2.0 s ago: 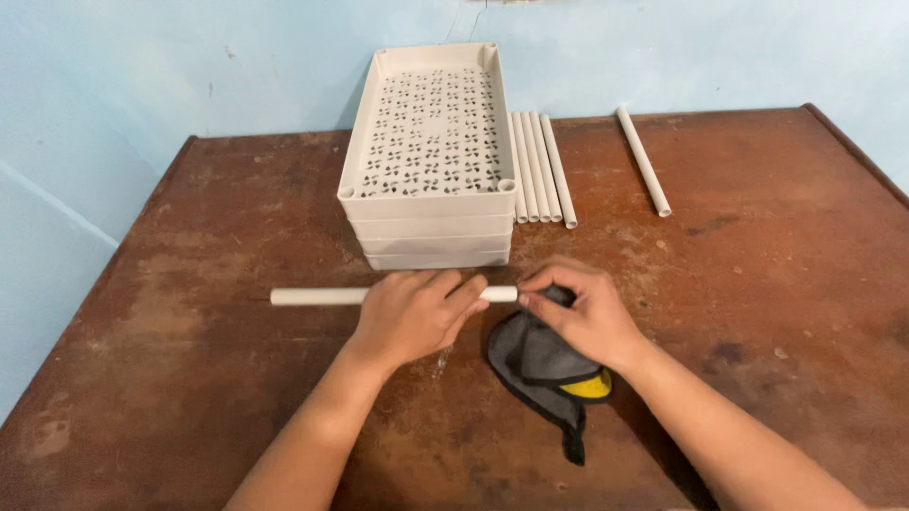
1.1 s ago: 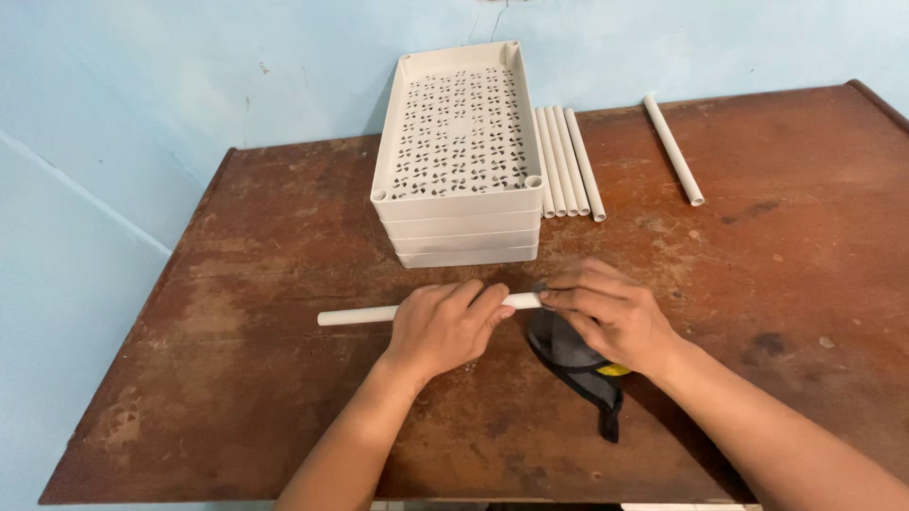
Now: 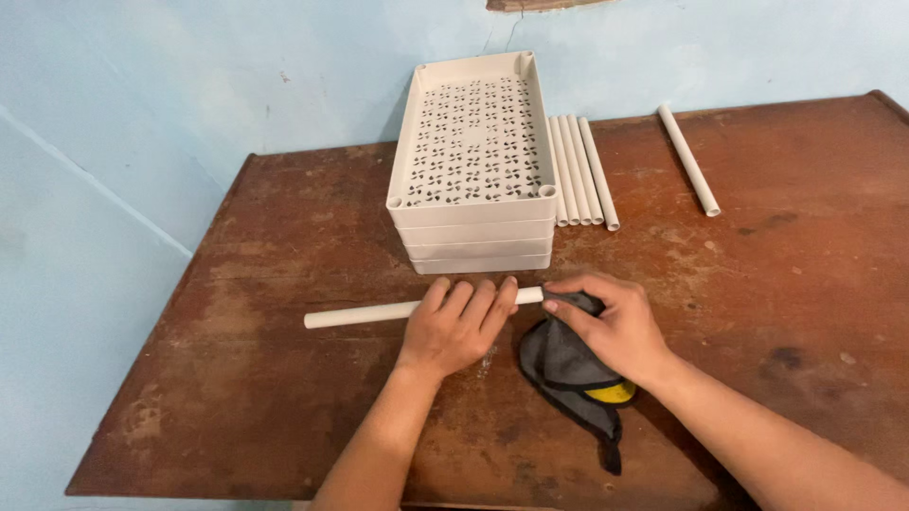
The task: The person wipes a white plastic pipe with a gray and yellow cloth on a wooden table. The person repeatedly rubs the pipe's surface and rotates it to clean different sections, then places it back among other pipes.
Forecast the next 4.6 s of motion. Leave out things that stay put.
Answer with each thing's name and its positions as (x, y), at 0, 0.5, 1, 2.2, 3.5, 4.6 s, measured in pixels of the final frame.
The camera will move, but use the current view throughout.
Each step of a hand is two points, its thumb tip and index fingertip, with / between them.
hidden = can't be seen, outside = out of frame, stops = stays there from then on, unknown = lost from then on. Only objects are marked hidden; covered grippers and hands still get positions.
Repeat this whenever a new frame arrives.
white plastic pipe: (423, 308) (416, 311) (419, 310) (429, 308) (441, 299) (424, 298)
gray and yellow cloth: (575, 365) (579, 364) (585, 375) (586, 383) (577, 357) (591, 356)
right hand: (554, 305)/(553, 290) (544, 302)/(543, 293) (543, 310)/(540, 303) (559, 307)/(554, 300) (558, 295)/(556, 277) (566, 299)/(563, 285)

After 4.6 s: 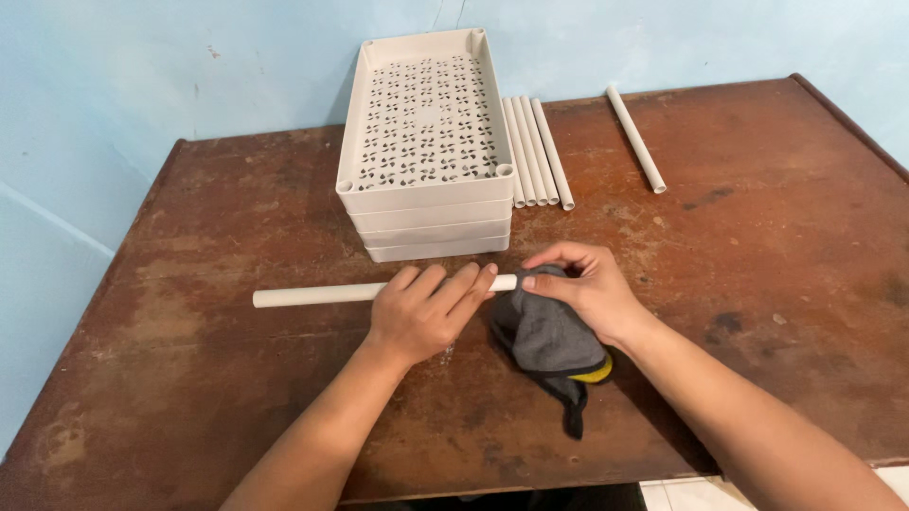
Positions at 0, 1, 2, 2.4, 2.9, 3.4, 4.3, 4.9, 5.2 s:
white plastic pipe: (385, 291) (388, 295) (384, 291) (397, 294) (388, 304) (400, 317) (414, 202) (450, 165) (493, 185)
gray and yellow cloth: (554, 339) (531, 342) (540, 357) (554, 361) (554, 365) (544, 349) (524, 332) (516, 371) (505, 350)
left hand: (487, 291)/(489, 267) (486, 284)/(479, 258) (484, 301)/(468, 279) (498, 306)/(486, 277) (496, 315)/(487, 287) (494, 306)/(489, 288) (487, 282)/(484, 275) (431, 245)/(437, 228) (455, 265)/(465, 251)
right hand: (528, 285)/(524, 271) (519, 289)/(519, 271) (513, 303)/(514, 289) (525, 300)/(524, 291) (519, 312)/(519, 297) (521, 305)/(523, 298) (529, 267)/(532, 256) (498, 339)/(502, 269) (501, 309)/(520, 272)

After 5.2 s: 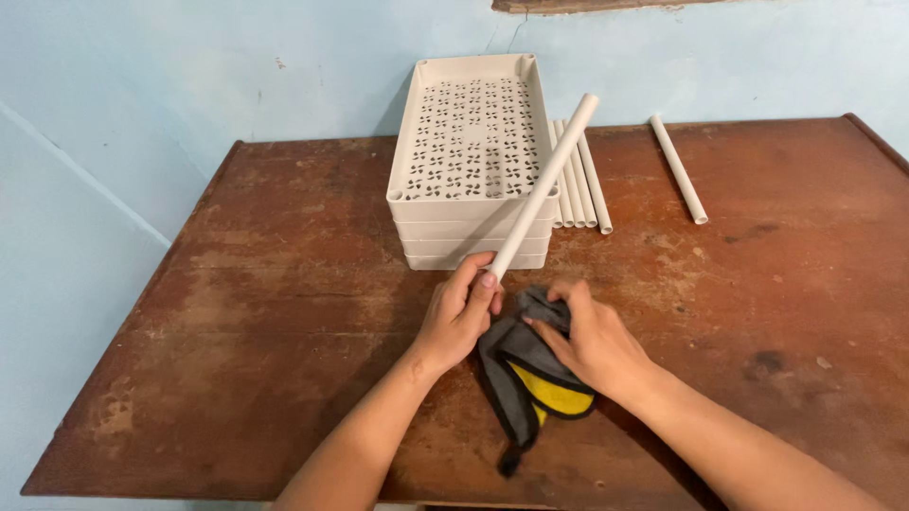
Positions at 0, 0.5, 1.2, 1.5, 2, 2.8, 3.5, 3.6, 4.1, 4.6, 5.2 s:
white plastic pipe: (535, 202) (552, 246) (566, 244) (536, 234) (550, 244) (551, 247) (545, 228) (552, 233) (553, 232) (550, 251) (524, 261)
gray and yellow cloth: (534, 366) (539, 329) (533, 336) (551, 283) (547, 303) (553, 287) (518, 319) (520, 317) (523, 311) (604, 254) (607, 257)
left hand: (491, 277)/(501, 264) (498, 282)/(507, 299) (505, 280)/(520, 287) (474, 269)/(488, 279) (481, 272)/(488, 290) (484, 272)/(491, 294) (488, 274)/(503, 304) (483, 268)/(496, 309) (499, 288)/(496, 302) (501, 297)/(492, 290) (469, 296)/(463, 286)
right hand: (532, 325)/(554, 289) (518, 297)/(523, 265) (520, 314)/(522, 272) (551, 256)/(547, 218) (542, 284)/(534, 252) (563, 254)/(570, 229) (512, 294)/(505, 267) (513, 305)/(502, 276) (520, 291)/(514, 258) (622, 217)/(629, 193) (623, 225)/(634, 198)

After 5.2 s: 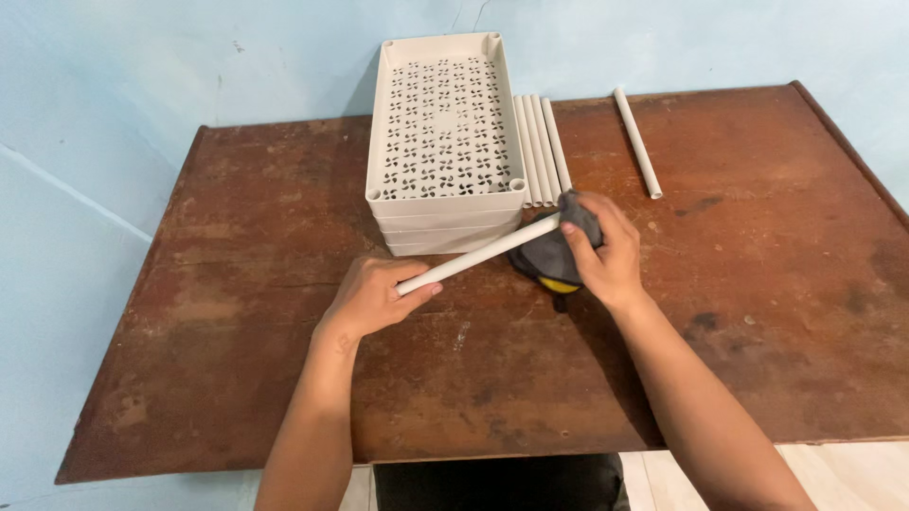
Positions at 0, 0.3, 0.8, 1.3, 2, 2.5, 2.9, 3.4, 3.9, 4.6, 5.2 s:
white plastic pipe: (486, 253) (429, 264) (418, 284) (431, 285) (427, 277) (443, 282) (444, 298) (439, 293) (449, 297) (441, 294) (399, 265)
gray and yellow cloth: (557, 248) (513, 280) (507, 288) (489, 289) (492, 296) (489, 298) (486, 302) (495, 288) (498, 286) (499, 274) (504, 307)
left hand: (438, 288)/(431, 278) (439, 266)/(435, 243) (452, 274)/(453, 249) (457, 276)/(456, 246) (443, 261)/(445, 250) (461, 281)/(460, 256) (454, 273)/(471, 298) (458, 279)/(467, 295) (464, 284)/(474, 288) (453, 275)/(460, 299) (433, 264)/(432, 240)
right hand: (570, 219)/(580, 196) (523, 242)/(529, 227) (510, 259)/(516, 242) (491, 267)/(486, 241) (495, 268)/(487, 249) (479, 284)/(476, 266) (489, 287)/(481, 265) (494, 272)/(489, 248) (494, 270)/(491, 247) (514, 261)/(509, 237) (507, 254)/(507, 240)

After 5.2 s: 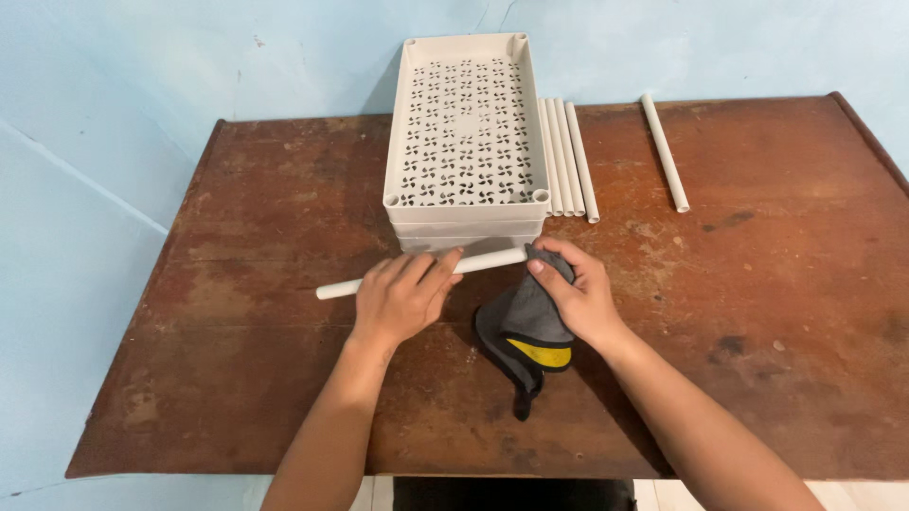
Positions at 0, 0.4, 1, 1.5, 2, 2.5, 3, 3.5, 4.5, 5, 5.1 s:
white plastic pipe: (423, 274) (419, 273) (426, 281) (482, 295) (491, 306) (486, 307) (481, 292) stops
gray and yellow cloth: (528, 321) (528, 325) (532, 325) (540, 285) (536, 306) (533, 310) (514, 318) (510, 325) (549, 292) (550, 286) (547, 293)
left hand: (458, 274)/(458, 250) (463, 278)/(457, 256) (471, 284)/(468, 260) (473, 285)/(487, 262) (497, 320)/(511, 273) (495, 318)/(496, 290) (476, 302)/(470, 287) (472, 302)/(467, 298) (491, 308)/(488, 285) (489, 305)/(486, 302) (488, 303)/(484, 300)
right hand: (534, 266)/(533, 252) (527, 269)/(527, 262) (533, 270)/(538, 259) (555, 264)/(570, 245) (541, 272)/(542, 255) (524, 282)/(522, 261) (505, 295)/(502, 273) (498, 303)/(493, 282) (549, 258)/(552, 240) (555, 250)/(557, 229) (540, 260)/(540, 238)

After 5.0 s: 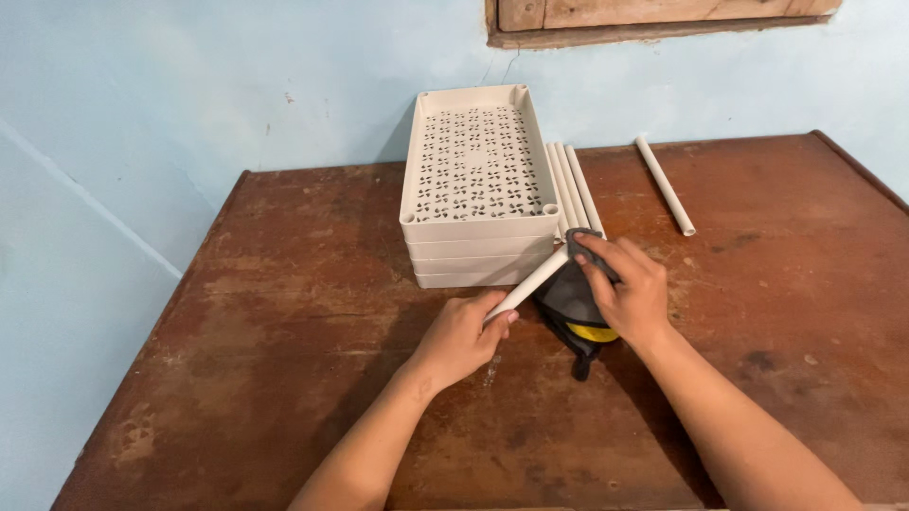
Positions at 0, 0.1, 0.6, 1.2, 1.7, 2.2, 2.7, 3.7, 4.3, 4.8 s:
white plastic pipe: (506, 307) (508, 302) (503, 306) (507, 301) (506, 305) (510, 305) (505, 305) (506, 299) (511, 294) (520, 295)
gray and yellow cloth: (575, 294) (573, 299) (580, 299) (580, 304) (569, 312) (560, 325) (540, 333) (582, 298) (589, 287) (568, 313)
left hand: (514, 315)/(509, 314) (513, 312)/(507, 312) (508, 317)/(499, 304) (511, 311)/(507, 291) (516, 311)/(498, 305) (510, 314)/(498, 303) (503, 313)/(491, 298) (513, 308)/(507, 284) (510, 309)/(505, 296) (514, 312)/(512, 299)
right hand: (578, 258)/(579, 236) (564, 267)/(563, 243) (582, 262)/(585, 241) (572, 268)/(571, 247) (563, 278)/(561, 255) (547, 293)/(544, 273) (525, 306)/(521, 288) (584, 260)/(586, 241) (592, 245)/(595, 226) (562, 276)/(560, 257)

